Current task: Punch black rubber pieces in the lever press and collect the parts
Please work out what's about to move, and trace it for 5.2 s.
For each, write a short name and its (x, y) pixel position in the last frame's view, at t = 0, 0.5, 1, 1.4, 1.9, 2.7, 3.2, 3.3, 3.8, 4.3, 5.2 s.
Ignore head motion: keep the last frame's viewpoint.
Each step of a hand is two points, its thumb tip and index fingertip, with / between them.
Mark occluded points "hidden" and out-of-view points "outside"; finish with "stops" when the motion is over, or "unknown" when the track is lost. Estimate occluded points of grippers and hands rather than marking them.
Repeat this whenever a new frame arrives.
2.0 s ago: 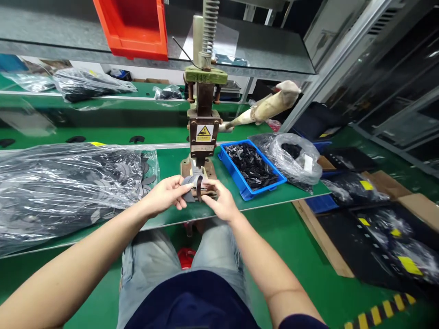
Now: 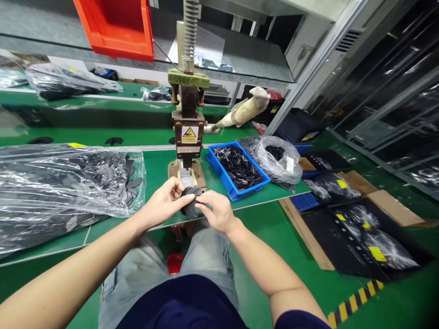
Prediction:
tape-wrapped press lever: (241, 111) (241, 111) (241, 111) (241, 111) (241, 111) (241, 111) (241, 111) (241, 111) (241, 111) (238, 128) (222, 159)
black rubber crescent assembly: (191, 201) (212, 186) hidden hidden hidden hidden hidden hidden hidden hidden hidden
small black strip: hidden hidden hidden hidden (246, 172) (193, 212) (194, 213) (193, 213) (179, 182) (185, 173) hidden
left hand: (193, 195)/(185, 194) (186, 214)/(181, 218) (183, 216)/(179, 220) (184, 219)/(179, 221) (184, 220)/(179, 221) (191, 216)/(194, 211) (191, 212)/(194, 214) (191, 209)/(191, 214) (179, 180)/(174, 180) (183, 174)/(184, 176) (131, 184)/(134, 177)
right hand: (197, 206)/(194, 203) (217, 180)/(214, 180) (236, 127)/(235, 126) (243, 174)/(241, 170) (246, 172)/(246, 173) (201, 206)/(200, 210) (199, 206)/(198, 210) (198, 206)/(197, 210) (228, 158)/(228, 154) (237, 125)/(230, 128) (218, 181)/(220, 183)

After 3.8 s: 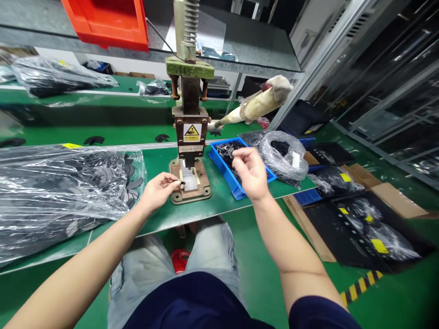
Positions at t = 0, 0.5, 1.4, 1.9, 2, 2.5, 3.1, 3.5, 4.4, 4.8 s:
tape-wrapped press lever: (255, 107) (250, 126) (228, 159) stops
small black strip: (182, 183) (188, 173) hidden hidden hidden hidden hidden hidden hidden hidden
black rubber crescent: hidden hidden (133, 176) (150, 176) (155, 178) (166, 177) (183, 171) (183, 169) (188, 174) (188, 174)
black rubber crescent: hidden hidden hidden hidden hidden hidden hidden hidden (128, 198) (139, 188)
left hand: (181, 181)/(177, 181) (186, 174)/(187, 176) (132, 185)/(135, 177) (151, 180)/(153, 177) (153, 180)/(156, 176) (166, 182)/(165, 182) (190, 170)/(181, 171) (190, 171)/(183, 172) (124, 208)/(129, 194) (148, 178)/(144, 180)
right hand: (235, 158)/(235, 153) (251, 124)/(239, 126) (225, 184)/(227, 185) stops

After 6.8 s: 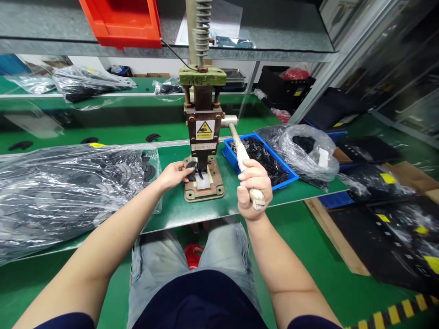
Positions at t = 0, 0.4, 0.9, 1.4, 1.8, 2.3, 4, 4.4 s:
tape-wrapped press lever: (244, 159) (242, 158) (250, 153) (277, 97) stops
black rubber crescent: (201, 174) (201, 174) (201, 174) (194, 185) (204, 202) (202, 203) hidden hidden
black rubber crescent: (191, 170) (192, 170) (191, 171) (183, 187) (193, 199) (193, 201) hidden hidden
left hand: (197, 170)/(189, 171) (198, 170)/(188, 171) (198, 171)/(191, 172) (191, 182)/(180, 186) (201, 202)/(188, 205) (197, 195)/(188, 194) (193, 218)/(189, 222) (193, 219)/(189, 223)
right hand: (239, 187)/(242, 186) (240, 187)/(243, 186) (248, 169)/(253, 161) (219, 179)/(221, 169) (201, 204)/(201, 201) (204, 205)/(202, 202) (245, 122)/(245, 123) (254, 130)/(255, 127)

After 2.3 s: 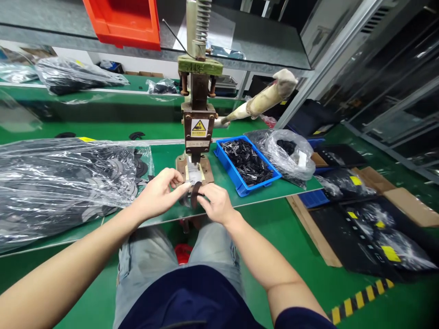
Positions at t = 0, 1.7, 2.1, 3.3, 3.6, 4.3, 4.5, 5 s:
small black strip: hidden hidden hidden (250, 158) (230, 179) (208, 207) (200, 206) (191, 166)
left hand: (191, 188)/(183, 187) (185, 212)/(182, 215) (185, 213)/(182, 217) (188, 218)/(184, 218) (193, 210)/(191, 210) (202, 208)/(201, 209) (202, 209)/(198, 204) (188, 168)/(188, 167)
right hand: (197, 197)/(195, 196) (236, 124)/(236, 125) (244, 132)/(245, 129) (249, 159)/(249, 158) (234, 181)/(231, 174) (209, 209)/(205, 198) (208, 208)/(203, 194) (245, 107)/(250, 82)

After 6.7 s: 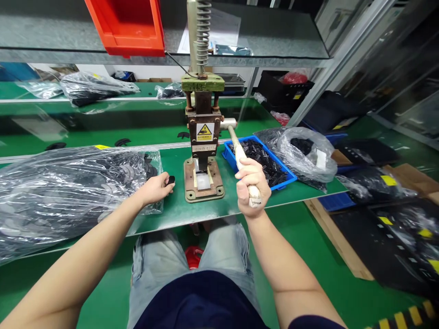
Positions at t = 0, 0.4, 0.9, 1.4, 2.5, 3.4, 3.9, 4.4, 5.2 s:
tape-wrapped press lever: (241, 158) (242, 159) (242, 159) (241, 158) (241, 157) (241, 158) (241, 157) (241, 158) (267, 92)
black rubber crescent: (169, 181) (188, 174) (194, 170) (195, 169) (201, 173) stops
black rubber crescent: hidden hidden hidden hidden (153, 182) (183, 176) (191, 172) stops
left hand: (176, 186)/(167, 185) (188, 177)/(178, 181) (199, 171)/(192, 172) (202, 172)/(197, 171) (151, 185)/(155, 183) (189, 177)/(181, 172) (197, 171)/(188, 172) (197, 173)/(189, 171) (199, 173)/(193, 173)
right hand: (238, 182)/(239, 186) (238, 183)/(239, 186) (238, 183)/(240, 187) (238, 183)/(240, 186) (237, 182)/(239, 185) (238, 182)/(239, 185) (238, 182)/(240, 185) (239, 182)/(240, 185) (257, 108)/(264, 73)

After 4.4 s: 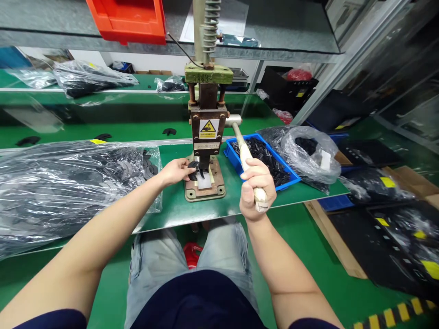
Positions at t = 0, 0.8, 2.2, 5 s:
tape-wrapped press lever: (246, 158) (281, 87) (283, 96) hidden
black rubber crescent: (202, 173) (202, 173) (204, 204) hidden
black rubber crescent: (193, 170) (193, 171) (195, 207) hidden
left hand: (198, 171)/(190, 169) (200, 171)/(194, 171) (200, 198)/(189, 199) (188, 204)/(183, 209)
right hand: (244, 184)/(246, 188) (275, 104)/(284, 62) (206, 210)/(204, 207) unknown

